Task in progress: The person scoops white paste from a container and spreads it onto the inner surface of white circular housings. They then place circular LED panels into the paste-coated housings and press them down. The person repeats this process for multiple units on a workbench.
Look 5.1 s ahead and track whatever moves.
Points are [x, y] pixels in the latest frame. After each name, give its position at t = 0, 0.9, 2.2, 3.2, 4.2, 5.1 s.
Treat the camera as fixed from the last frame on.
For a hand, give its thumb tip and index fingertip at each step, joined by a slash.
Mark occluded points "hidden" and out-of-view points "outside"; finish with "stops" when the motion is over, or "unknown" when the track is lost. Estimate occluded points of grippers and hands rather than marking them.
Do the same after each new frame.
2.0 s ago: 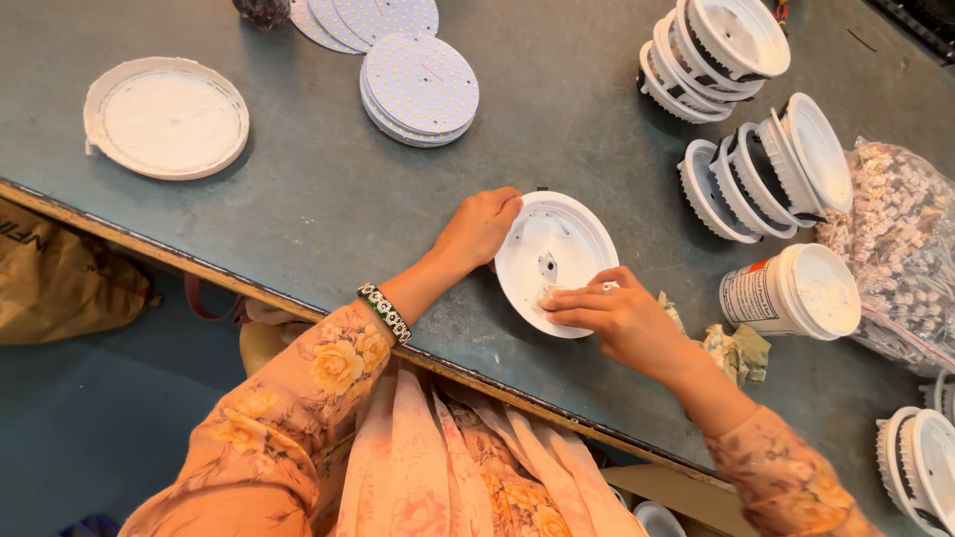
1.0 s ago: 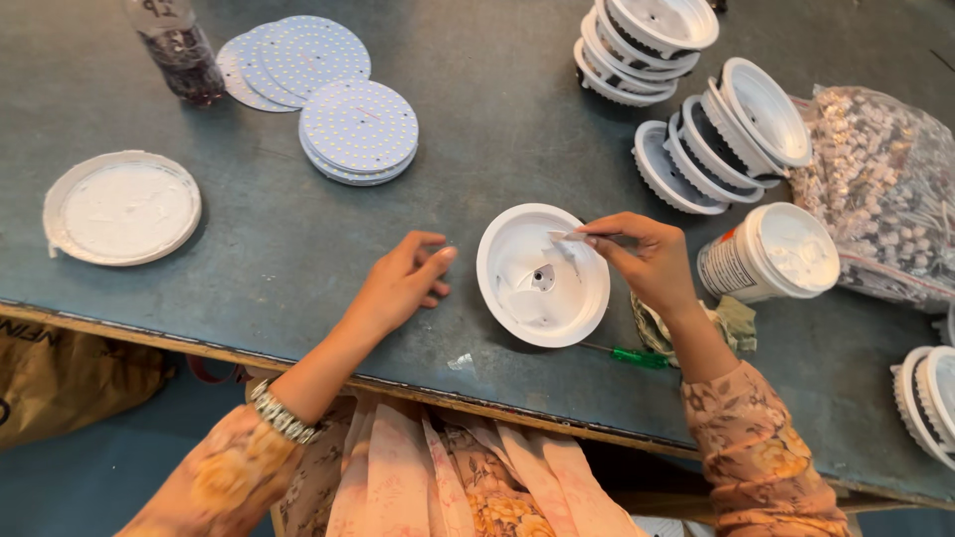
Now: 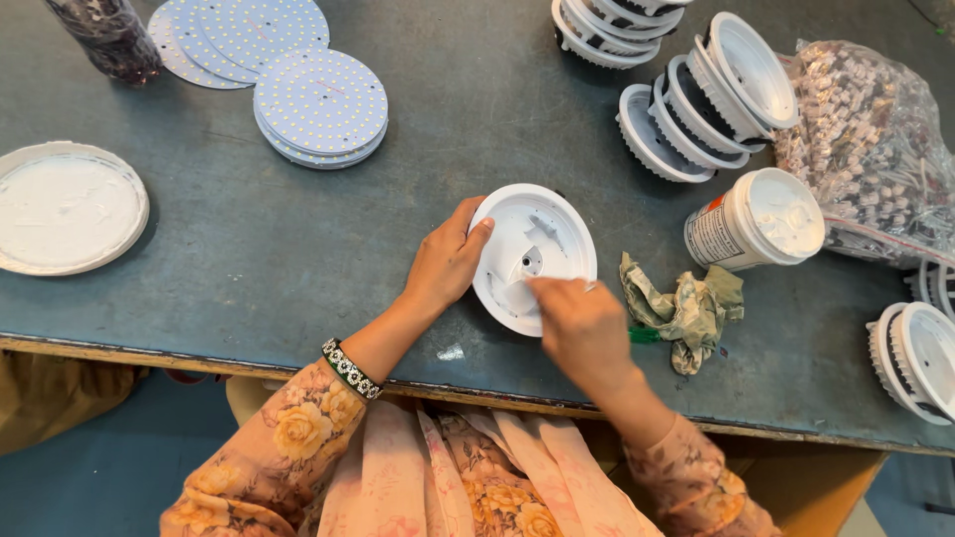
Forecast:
round LED panel: [321, 101] [321, 101] [321, 101] [318, 96] [468, 270] [351, 276]
small flat paste scraper: [525, 285] [530, 228] [537, 302] [588, 261] [532, 296] [865, 248]
left hand: [488, 220]/[489, 202] [485, 220]/[486, 203] [483, 219]/[484, 202] [411, 155]/[350, 45] [421, 259]/[474, 189] [336, 278]/[368, 202]
right hand: [542, 302]/[531, 285] [551, 240]/[537, 228] [566, 316]/[548, 302] [604, 271]/[600, 257] [550, 328]/[553, 302] [864, 252]/[859, 230]

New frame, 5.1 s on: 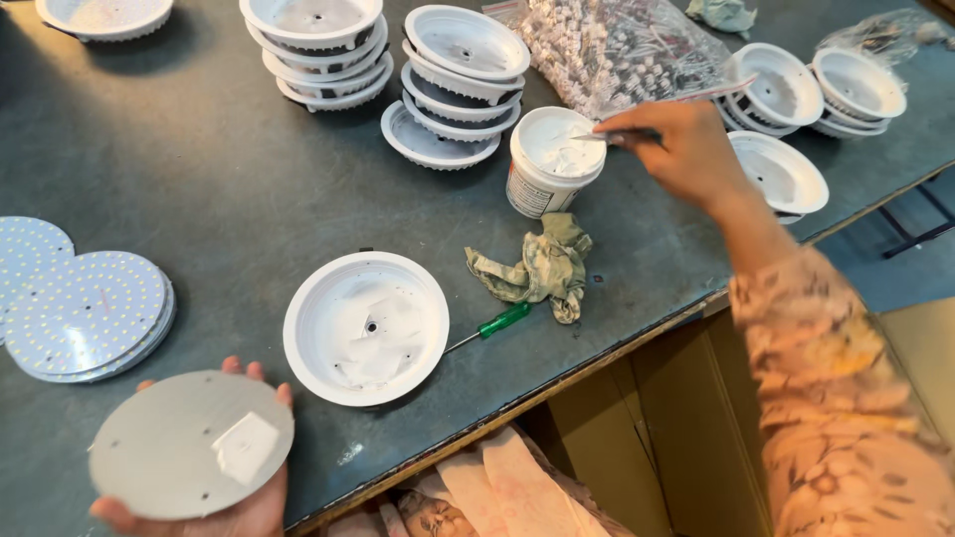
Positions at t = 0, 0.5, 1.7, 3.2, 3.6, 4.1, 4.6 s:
round LED panel: [191, 445] [133, 490] [318, 415] [349, 427] [281, 491] [252, 505] [282, 493]
small flat paste scraper: [615, 136] [585, 150] [532, 148] [370, 399] [321, 404] [356, 418] [362, 393]
left hand: [97, 501]/[150, 377] [75, 461]/[142, 415] [226, 430]/[320, 326] [285, 482]/[341, 339] [246, 530]/[303, 355] outside/[270, 370] outside/[280, 369]
right hand: [617, 139]/[600, 125] [608, 134]/[585, 148] [537, 149]/[532, 137] [395, 410]/[358, 389] [368, 414]/[337, 396] [357, 418]/[343, 394] [368, 392]/[358, 369]

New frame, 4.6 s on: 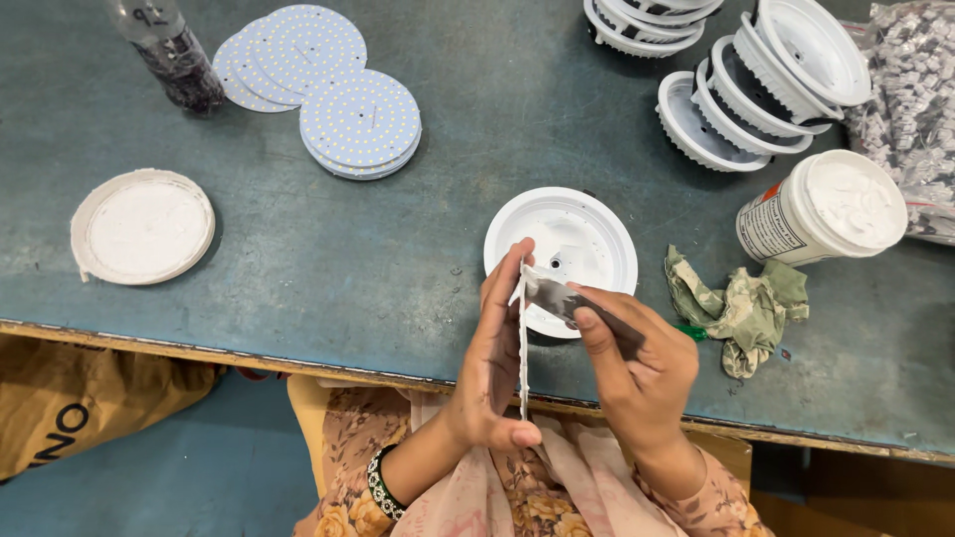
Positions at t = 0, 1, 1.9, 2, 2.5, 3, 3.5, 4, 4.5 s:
round LED panel: [524, 343] [507, 336] [474, 310] [475, 311] [456, 302] [448, 299] [453, 298] [447, 295] [469, 310]
small flat paste scraper: [575, 307] [519, 322] [478, 359] [483, 358] [524, 363] [452, 358] [449, 345] [474, 378] [492, 276]
left hand: [535, 435]/[512, 246] [490, 391]/[511, 244] [409, 320]/[478, 245] [405, 312]/[480, 245] [394, 313]/[462, 223] [378, 290]/[449, 228] [382, 283]/[458, 230] [375, 278]/[448, 229] [394, 295]/[485, 226]
right hand: [583, 310]/[582, 285] [538, 354]/[535, 328] [509, 404]/[488, 378] [524, 395]/[498, 378] [573, 388]/[552, 362] [484, 404]/[452, 377] [501, 367]/[464, 362] [513, 412]/[489, 392] [525, 301]/[508, 277]

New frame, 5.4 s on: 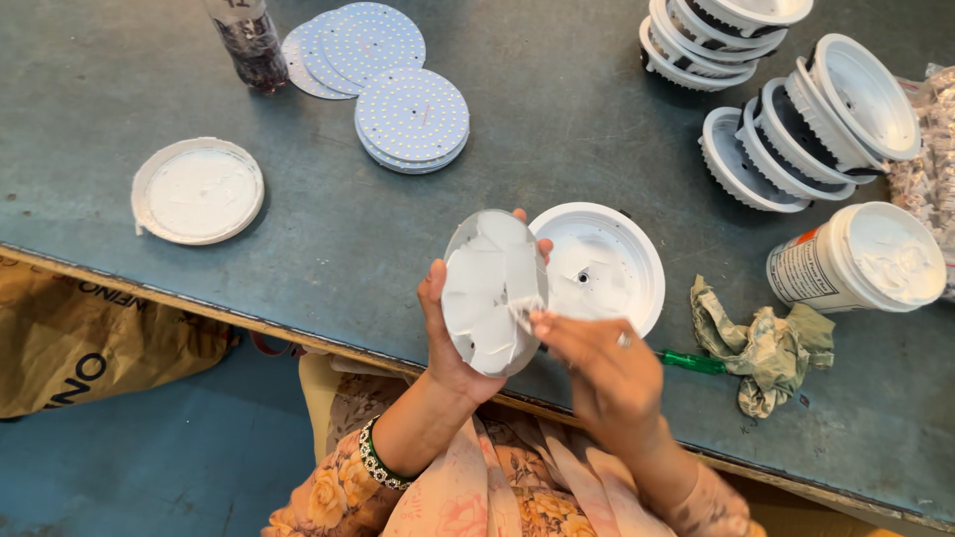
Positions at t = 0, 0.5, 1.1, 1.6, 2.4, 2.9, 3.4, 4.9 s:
white circular housing: [589, 276] [589, 276] [589, 276] [589, 276] [589, 276] [589, 276] [587, 180] outside
white circular housing: [754, 6] [754, 6] [754, 6] [754, 6] [754, 6] [754, 6] [754, 6] [586, 282]
round LED panel: [494, 294] [495, 288] [503, 287] [506, 285] [510, 246] [604, 273] [588, 184] outside
small flat paste scraper: [528, 313] [539, 261] [531, 256] [530, 292] [604, 332] [751, 351] [737, 346] [718, 328]
left hand: [431, 261]/[518, 221] [431, 253]/[521, 218] [445, 255]/[518, 219] [450, 260]/[521, 212] [463, 216]/[517, 183] [604, 277]/[584, 172] [530, 169]/[519, 155] [552, 333]/[572, 304]
right hand: [572, 342]/[541, 322] [570, 284]/[560, 267] [573, 278]/[556, 255] [575, 316]/[554, 290] [642, 367]/[630, 341] [776, 363]/[763, 344] [767, 353]/[760, 341] [748, 336]/[739, 321]

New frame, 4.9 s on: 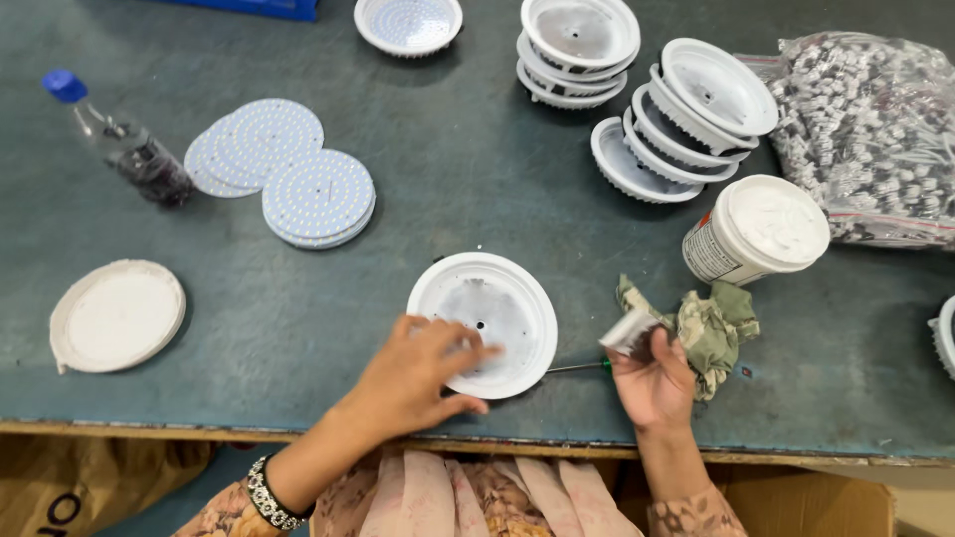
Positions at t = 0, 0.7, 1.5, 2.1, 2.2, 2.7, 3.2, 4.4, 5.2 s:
white circular housing: [482, 325] [465, 361] [468, 347] [469, 350] [470, 348] [469, 347] [475, 344] [466, 351] [465, 364]
small flat paste scraper: [634, 331] [427, 336] [784, 209] [820, 201] [850, 185] [807, 224] [767, 268] [469, 318] [480, 361]
left hand: [466, 380]/[477, 348] [411, 318]/[416, 304] [413, 315]/[415, 297] [413, 315]/[416, 298] [414, 316]/[417, 299] [410, 313]/[416, 294] [414, 307]/[416, 290] [405, 310]/[414, 297] [403, 312]/[414, 298]
right hand: [662, 333]/[650, 321] [460, 348]/[425, 345] [804, 215]/[796, 193] [853, 201]/[838, 186] [865, 191]/[853, 173] [822, 227]/[820, 210] [773, 269]/[767, 258] [486, 321]/[472, 310] [503, 371]/[481, 359]

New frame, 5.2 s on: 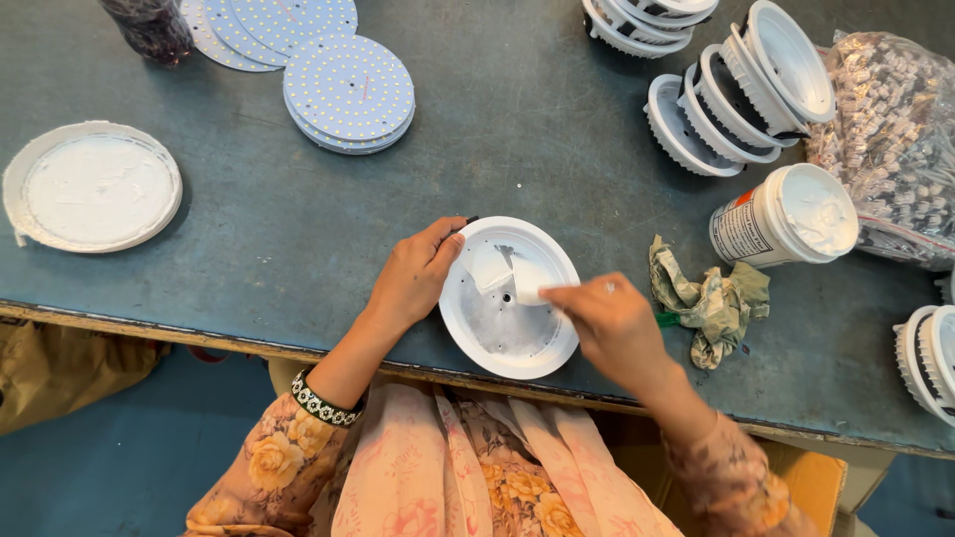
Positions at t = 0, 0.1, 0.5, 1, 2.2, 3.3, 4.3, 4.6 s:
small flat paste scraper: [539, 295] [527, 268] [514, 290] [594, 271] [540, 303] [556, 272] [514, 326] [592, 261]
left hand: [459, 233]/[463, 222] [458, 234]/[462, 223] [456, 234]/[461, 223] [444, 295]/[432, 274] [481, 254]/[487, 236] [447, 275]/[426, 250] [451, 249]/[452, 225] [440, 221]/[425, 198]
right hand: [560, 308]/[542, 293] [548, 282]/[534, 267] [554, 302]/[526, 287] [601, 283]/[593, 264] [574, 322]/[551, 303] [570, 287]/[558, 268] [559, 348]/[523, 326] [604, 267]/[597, 253]

